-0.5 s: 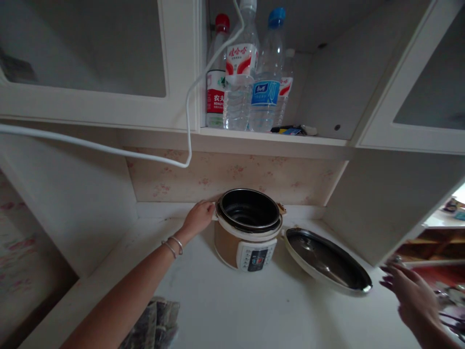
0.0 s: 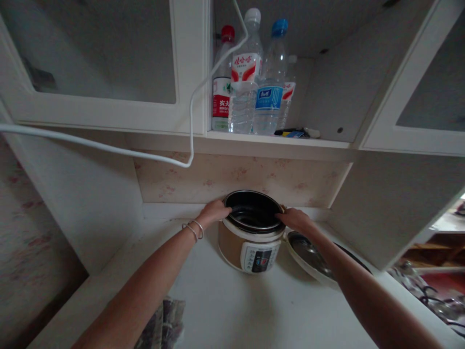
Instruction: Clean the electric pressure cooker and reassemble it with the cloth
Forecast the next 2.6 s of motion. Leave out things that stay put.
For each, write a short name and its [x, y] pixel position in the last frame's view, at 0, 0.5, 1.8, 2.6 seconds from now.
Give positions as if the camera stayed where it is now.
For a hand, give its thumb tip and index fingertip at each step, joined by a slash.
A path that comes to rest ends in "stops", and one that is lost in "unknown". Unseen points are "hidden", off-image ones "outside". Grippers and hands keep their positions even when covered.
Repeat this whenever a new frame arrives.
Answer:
copper-colored inner pot with black interior: [254, 211] [252, 201] [157, 242] [161, 245]
gray cloth: [161, 324] [161, 324] [161, 324] [153, 336]
left hand: [231, 211]/[225, 215] [229, 186]/[225, 194] [127, 244]/[122, 247] [134, 246]/[133, 249]
right hand: [276, 214]/[282, 220] [279, 190]/[278, 194] [189, 230]/[188, 236] outside

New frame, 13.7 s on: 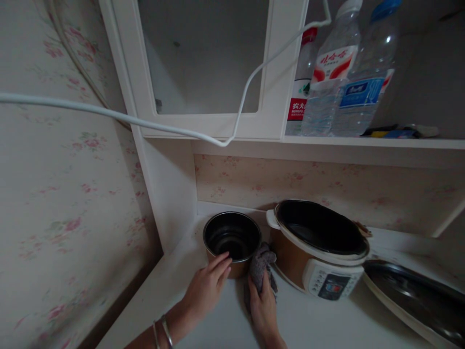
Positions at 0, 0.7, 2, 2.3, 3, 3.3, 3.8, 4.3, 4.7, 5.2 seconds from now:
left hand: [228, 267]/[234, 258] [228, 263]/[233, 257] [220, 251]/[220, 247] [232, 267]/[239, 258] [226, 260]/[232, 254] [211, 237]/[213, 231] [218, 251]/[223, 245] [221, 256]/[222, 253] [210, 244]/[212, 238] [221, 255]/[226, 246]

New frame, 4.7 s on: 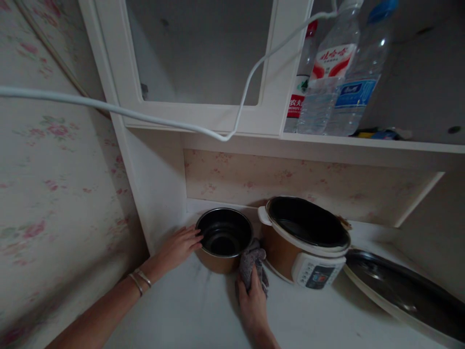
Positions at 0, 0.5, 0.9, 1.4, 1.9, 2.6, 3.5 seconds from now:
left hand: [201, 244]/[204, 238] [214, 255]/[219, 245] [212, 252]/[211, 250] [202, 239]/[206, 230] [215, 263]/[222, 253] [223, 256]/[228, 248] [204, 243]/[208, 236]

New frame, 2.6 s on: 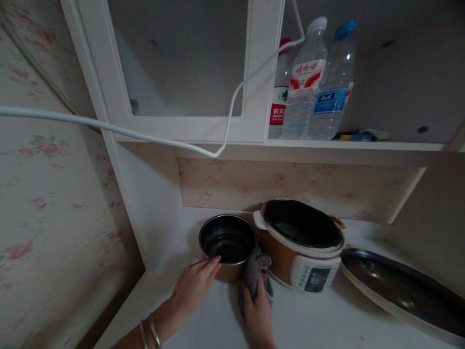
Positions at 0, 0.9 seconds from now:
left hand: [219, 265]/[225, 256] [200, 252]/[204, 244]

